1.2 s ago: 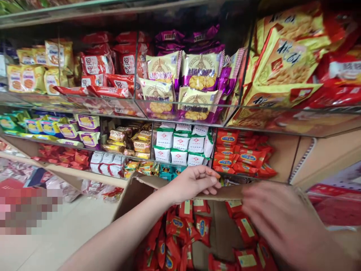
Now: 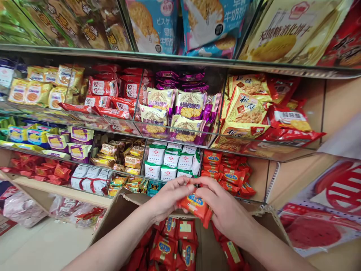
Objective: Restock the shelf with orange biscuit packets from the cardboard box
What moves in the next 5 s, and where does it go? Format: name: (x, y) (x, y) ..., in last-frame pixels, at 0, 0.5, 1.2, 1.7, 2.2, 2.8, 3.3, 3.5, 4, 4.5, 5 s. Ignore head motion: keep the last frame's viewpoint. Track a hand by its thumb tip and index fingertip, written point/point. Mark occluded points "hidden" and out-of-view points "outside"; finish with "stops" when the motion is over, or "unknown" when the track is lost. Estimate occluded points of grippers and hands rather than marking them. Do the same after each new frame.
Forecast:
orange biscuit packet: (196, 205) (202, 190) (236, 158) (233, 160) (229, 161) hidden hidden hidden hidden hidden hidden
orange biscuit packet: hidden hidden hidden hidden hidden (160, 219) (160, 222) (160, 219) (210, 251) (221, 242) (223, 211)
left hand: (193, 182)/(197, 184) (200, 192)/(196, 184) (205, 199)/(201, 195) (206, 199)/(202, 197) (205, 198)/(202, 198) (182, 265)/(189, 239) (170, 248)/(181, 226) (167, 243)/(179, 225) (206, 264)/(197, 240) (216, 239)/(209, 219) (220, 217)/(214, 214)
right hand: (210, 204)/(194, 199) (203, 193)/(202, 184) (237, 158)/(237, 155) unknown

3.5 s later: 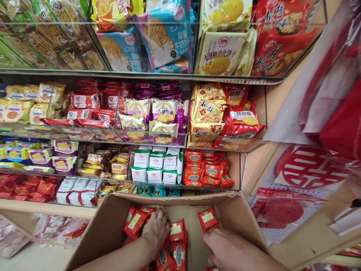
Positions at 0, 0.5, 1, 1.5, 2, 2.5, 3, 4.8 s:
orange biscuit packet: (150, 221) (186, 236) (191, 225) (191, 198) (234, 172) (220, 158) (220, 161) hidden
left hand: (158, 243)/(170, 226) (186, 250)/(180, 233) (189, 225)/(188, 211) (192, 205)/(189, 204) (171, 191)/(175, 189) (167, 190)/(171, 190) stops
right hand: (214, 262)/(210, 254) (195, 261)/(192, 239) (195, 223)/(195, 212) (199, 217)/(207, 199) (245, 176)/(242, 172) (227, 161)/(226, 162) (219, 163)/(221, 159) unknown

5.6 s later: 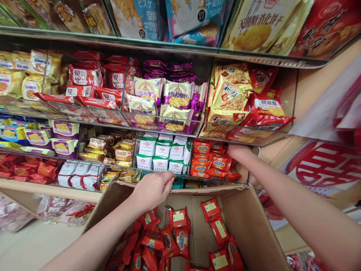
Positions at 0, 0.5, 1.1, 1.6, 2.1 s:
orange biscuit packet: (197, 268) hidden hidden hidden (186, 182)
left hand: (172, 179)/(175, 180) (173, 181)/(176, 181) (173, 185)/(176, 185) (173, 185)/(176, 184) (186, 192)/(189, 177)
right hand: (227, 143)/(225, 141) (199, 261)/(196, 260) outside/(181, 268) outside (195, 172)/(199, 179)

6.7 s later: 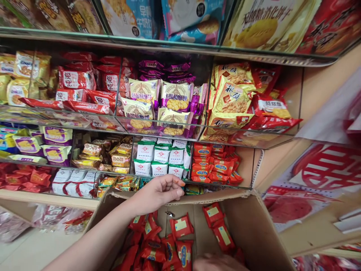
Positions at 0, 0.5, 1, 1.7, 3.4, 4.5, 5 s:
orange biscuit packet: (184, 254) (184, 254) (185, 236) (187, 208) (219, 152) hidden hidden
left hand: (185, 192)/(184, 189) (186, 198)/(186, 193) (188, 198)/(187, 192) (175, 170)/(186, 180) (190, 185)/(190, 186) (190, 187)/(189, 186) (187, 186)/(188, 186)

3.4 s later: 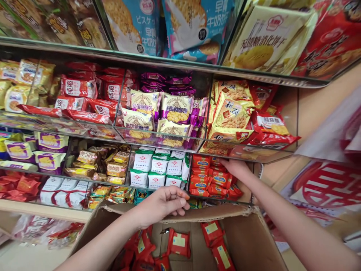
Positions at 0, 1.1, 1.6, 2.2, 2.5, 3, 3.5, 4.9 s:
orange biscuit packet: (179, 242) hidden hidden (186, 195) (190, 204) (187, 198) (226, 175) (220, 162)
left hand: (189, 200)/(189, 200) (189, 202)/(188, 200) (186, 201)/(186, 201) (188, 207)/(187, 197) (183, 197)/(186, 190) (187, 204)/(183, 184) (188, 201)/(184, 196) (191, 203)/(193, 201)
right hand: (219, 157)/(218, 150) (176, 252)/(168, 245) outside/(172, 257) (194, 203)/(190, 188) (203, 202)/(190, 197) (192, 199)/(198, 185) (228, 177)/(235, 167) (220, 167)/(223, 156)

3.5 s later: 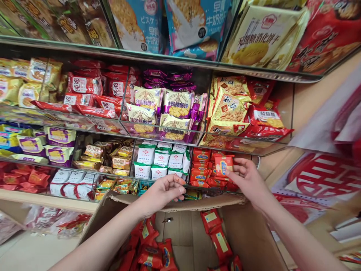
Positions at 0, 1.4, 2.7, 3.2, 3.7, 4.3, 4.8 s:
orange biscuit packet: (223, 166) (219, 156) (228, 156) (232, 158) (224, 154) stops
left hand: (187, 188)/(184, 185) (191, 190)/(192, 190) (218, 181)/(222, 166) (223, 184)/(220, 170) (214, 179)/(213, 168) (215, 180)/(218, 164) (216, 180)/(217, 165)
right hand: (225, 168)/(232, 160) (218, 160)/(222, 150) (224, 159)/(224, 149) (230, 161)/(231, 154) (224, 173)/(223, 165) stops

